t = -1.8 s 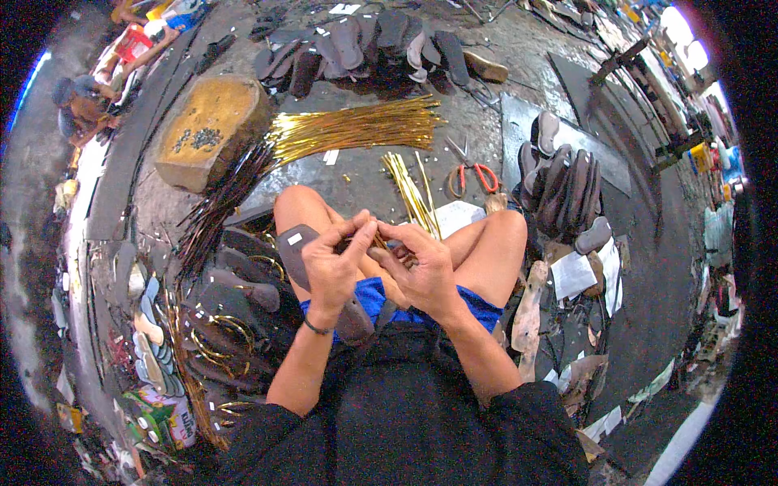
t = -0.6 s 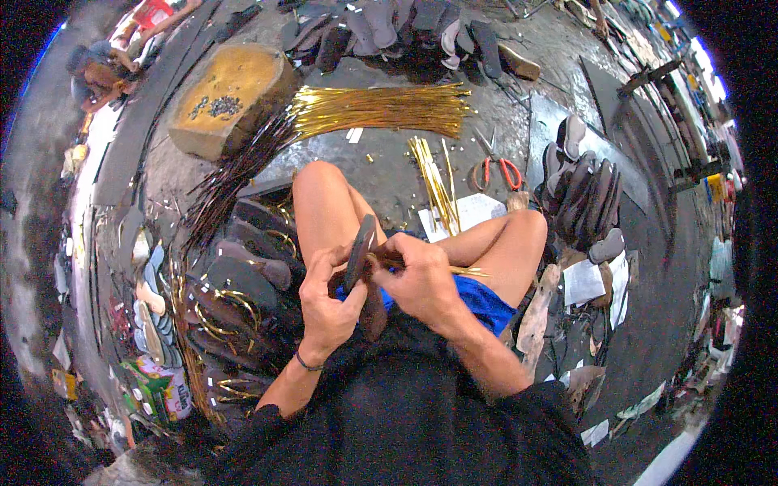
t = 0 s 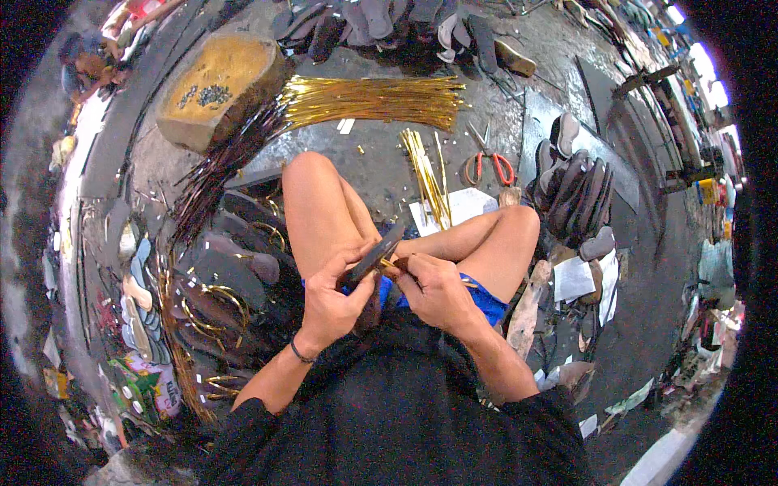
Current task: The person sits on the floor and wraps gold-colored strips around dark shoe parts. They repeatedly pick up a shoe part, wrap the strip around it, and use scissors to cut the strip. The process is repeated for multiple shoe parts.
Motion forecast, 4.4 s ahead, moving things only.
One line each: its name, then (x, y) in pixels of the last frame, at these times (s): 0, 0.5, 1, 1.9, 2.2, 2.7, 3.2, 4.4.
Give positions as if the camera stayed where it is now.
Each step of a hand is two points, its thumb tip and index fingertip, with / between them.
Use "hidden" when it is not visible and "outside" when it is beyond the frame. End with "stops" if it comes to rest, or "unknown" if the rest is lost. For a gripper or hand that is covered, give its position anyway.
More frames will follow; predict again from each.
dark brown sandal sole: (374, 265) (396, 259) (417, 254) (383, 178) (371, 182) (377, 185) (373, 264) (397, 275)
pair of gold strips: (395, 266) (419, 263) (446, 244) (456, 176) (438, 181) (440, 193) (386, 300) (409, 326)
left hand: (370, 274)/(370, 245) (390, 273)/(391, 245) (399, 296)/(395, 269) (391, 246)/(384, 222) (376, 251)/(364, 223) (365, 243)/(349, 209) (346, 245)/(340, 230) (395, 284)/(399, 259)
right hand: (398, 273)/(392, 255) (416, 272)/(410, 261) (453, 249)/(455, 244) (415, 238)/(421, 236) (402, 243)/(407, 238) (403, 237)/(415, 211) (438, 248)/(436, 240) (419, 276)/(426, 270)

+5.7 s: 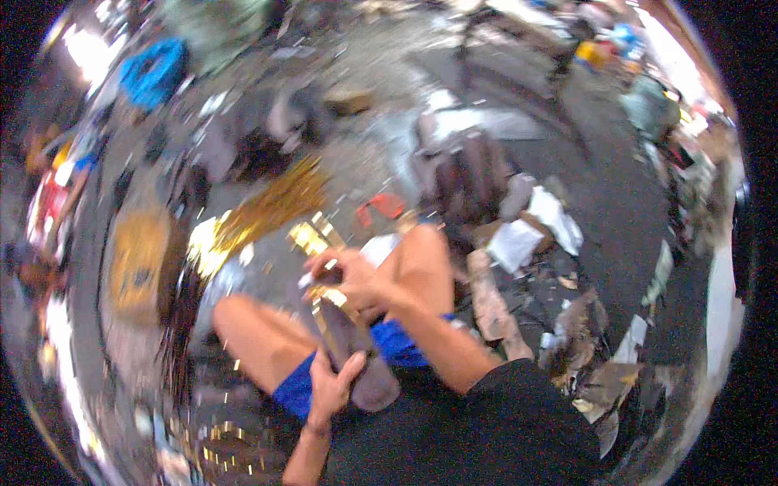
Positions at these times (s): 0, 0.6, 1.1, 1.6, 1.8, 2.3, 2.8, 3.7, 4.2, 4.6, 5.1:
dark brown sandal sole: (348, 340) (309, 317) (293, 311) outside outside hidden hidden hidden hidden hidden hidden
pair of gold strips: (328, 299) (288, 278) (283, 286) hidden hidden hidden hidden hidden hidden hidden hidden
dark brown sandal sole: hidden hidden hidden hidden (475, 167) (302, 269) (277, 367) (261, 379) (261, 379) (272, 372) (275, 370)
pair of gold strips: (328, 242) (328, 242) (328, 242) (328, 242) (328, 242) (328, 242) (342, 247) (301, 341) (274, 330) (286, 334) (292, 351)
left hand: (360, 354)/(346, 339) (316, 327)/(301, 312) (311, 326)/(289, 308) outside outside (249, 345)/(215, 335) (260, 360)/(221, 354) (256, 298)/(246, 281) (277, 328)/(259, 313) (258, 348)/(221, 343) (279, 370)/(255, 358)
right hand: (313, 302)/(313, 279) (335, 327)/(328, 325) (325, 314)/(321, 301) (416, 171)/(433, 159) (487, 164)/(493, 164) (361, 298)/(356, 271) (350, 260)/(355, 254) (335, 348)/(322, 342) (295, 336)/(280, 316) (282, 333)/(277, 321) (282, 361)/(284, 349)

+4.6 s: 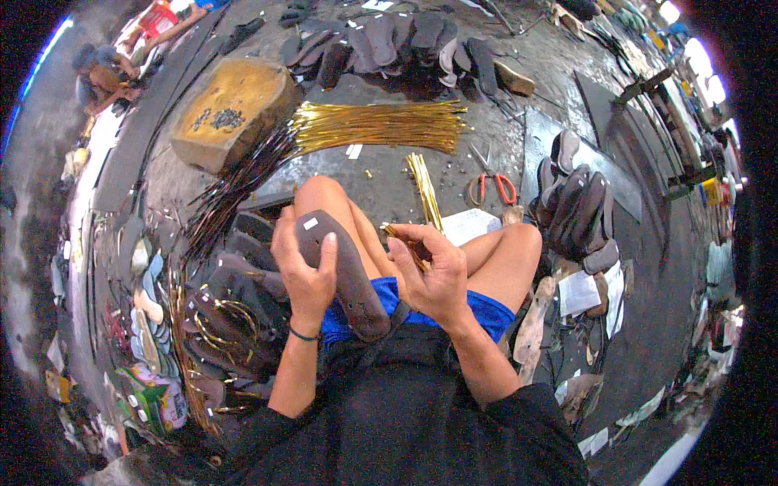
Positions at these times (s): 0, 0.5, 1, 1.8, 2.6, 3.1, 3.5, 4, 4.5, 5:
dark brown sandal sole: (344, 275) (360, 275) (376, 272) (369, 275) (401, 281) (382, 253) (345, 204) (356, 201) (358, 214) (389, 254)
pair of gold strips: (410, 247) (402, 267) (409, 276) (398, 286) (413, 289) (440, 240) (372, 200) (427, 203) (407, 199) (442, 245)
left hand: (340, 243)/(302, 217) (358, 277)/(338, 251) (372, 294)/(362, 271) (360, 295)/(352, 276) (389, 298)/(378, 284) (357, 302)/(351, 283) (366, 257)/(354, 228) (386, 272)/(342, 222) (387, 279)/(349, 226) (355, 301)/(350, 271)
right hand: (393, 243)/(395, 228) (371, 269)/(376, 259) (399, 284)/(404, 274) (382, 285)/(375, 273) (424, 299)/(412, 276) (449, 231)/(457, 225) (402, 277)/(403, 269) (405, 253)/(415, 246) (397, 265)/(405, 258) (475, 212)/(474, 199)

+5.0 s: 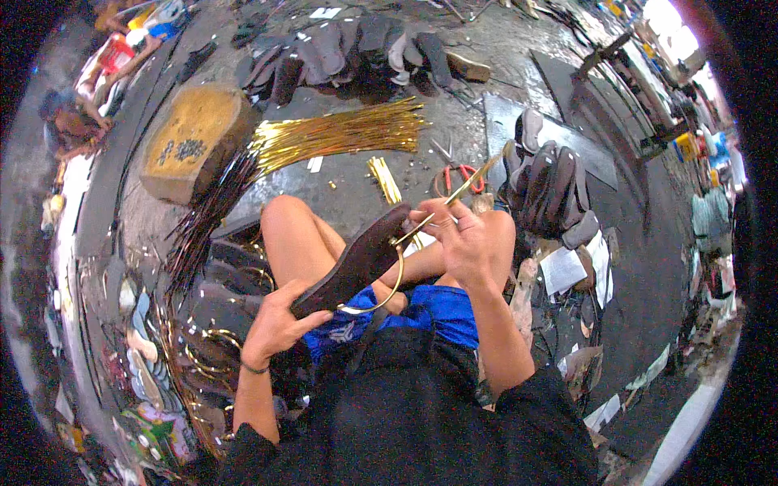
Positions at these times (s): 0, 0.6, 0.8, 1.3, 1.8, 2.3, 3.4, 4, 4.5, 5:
dark brown sandal sole: (356, 264) (340, 300) (342, 302) (361, 302) (397, 279) (391, 285) (321, 182) (330, 192) (295, 188) (204, 329)
pair of gold strips: (404, 249) (379, 344) (381, 347) (389, 350) (403, 251) (400, 255) (293, 182) (297, 192) (274, 193) hidden
red-handled scissors: (456, 174) (456, 174) (456, 174) (456, 174) (456, 174) (456, 174) (449, 180) (388, 243) (405, 235) (452, 171)
left hand: (331, 315)/(321, 285) (342, 303)/(334, 286) (348, 305)/(341, 288) (366, 309)/(359, 283) (360, 316)/(380, 308) (395, 311)/(388, 277) (314, 200)/(327, 186) (326, 207)/(336, 193) (291, 212)/(291, 200) (159, 358)/(145, 359)
right hand: (436, 209)/(433, 196) (386, 294)/(385, 285) (384, 304)/(386, 294) (371, 300)/(375, 273) (405, 227)/(406, 212) (388, 235)/(398, 218) (441, 188)/(452, 190) (374, 251)/(378, 255) (390, 220)/(400, 235) (518, 156)/(530, 151)

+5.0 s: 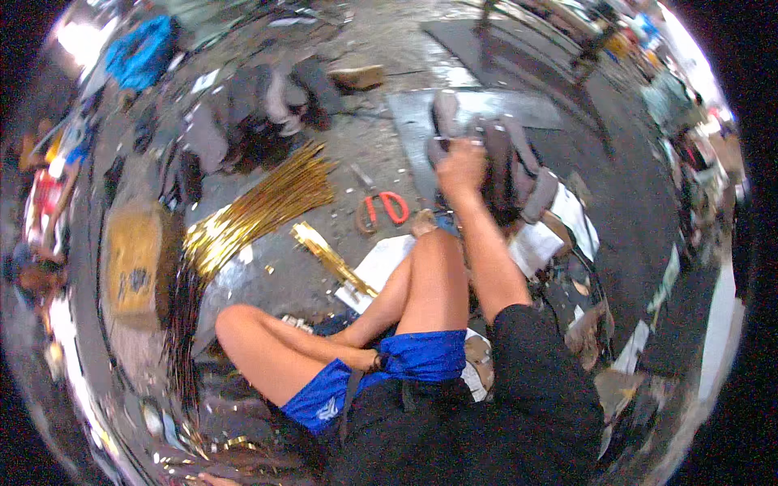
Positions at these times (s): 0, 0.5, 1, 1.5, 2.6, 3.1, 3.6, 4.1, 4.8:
dark brown sandal sole: (213, 439) outside hidden hidden hidden hidden hidden hidden hidden
dark brown sandal sole: hidden (490, 175) (284, 329) (272, 386) (264, 425) (264, 425) (268, 420) (259, 413) (283, 402)
pair of gold strips: hidden hidden hidden (341, 240) (298, 352) (265, 345) (284, 350) (297, 382) (326, 379)
left hand: (192, 464)/(182, 467) outside (273, 331)/(228, 314) (260, 371)/(222, 363) (248, 326)/(237, 312) (259, 346)/(245, 332) (251, 360)/(246, 349) (267, 391)/(244, 379) (297, 396)/(278, 381)
right hand: (448, 158)/(459, 146) (490, 203)/(498, 178) (329, 340)/(311, 300) (347, 257)/(354, 253) (300, 349)/(297, 340) (282, 349)/(269, 338) (280, 355)/(275, 344) (278, 394)/(279, 380) (304, 389)/(304, 376)

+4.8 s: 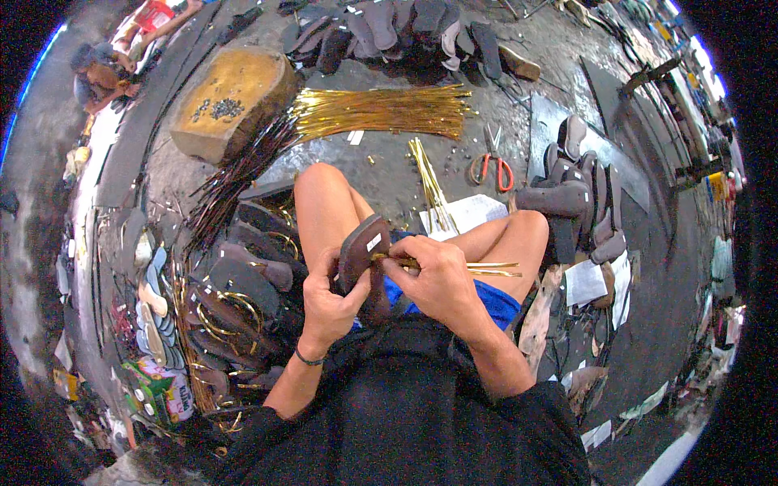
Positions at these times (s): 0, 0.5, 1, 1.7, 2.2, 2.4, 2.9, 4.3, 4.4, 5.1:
dark brown sandal sole: (366, 262) (358, 267) (356, 271) (363, 270) (376, 274) (398, 286) (397, 244) (384, 206) (379, 207) (393, 209)
pair of gold strips: (416, 264) (381, 267) (378, 269) (419, 273) (406, 281) (423, 289) (432, 238) (437, 183) (429, 178) (426, 175)
left hand: (367, 273)/(356, 248) (360, 274)/(351, 252) (361, 277)/(350, 253) (364, 281)/(364, 252) (378, 292)/(378, 269) (386, 302)/(388, 277) (399, 286)/(385, 265) (386, 259)/(380, 228) (383, 257)/(378, 225) (377, 255)/(380, 220)
right hand: (387, 264)/(393, 253) (379, 269)/(381, 265) (381, 274)/(378, 268) (396, 280)/(389, 267) (413, 287)/(414, 284) (427, 305)/(417, 286) (439, 246)/(437, 232) (403, 258)/(408, 253) (406, 249)/(412, 245) (405, 256)/(404, 237)

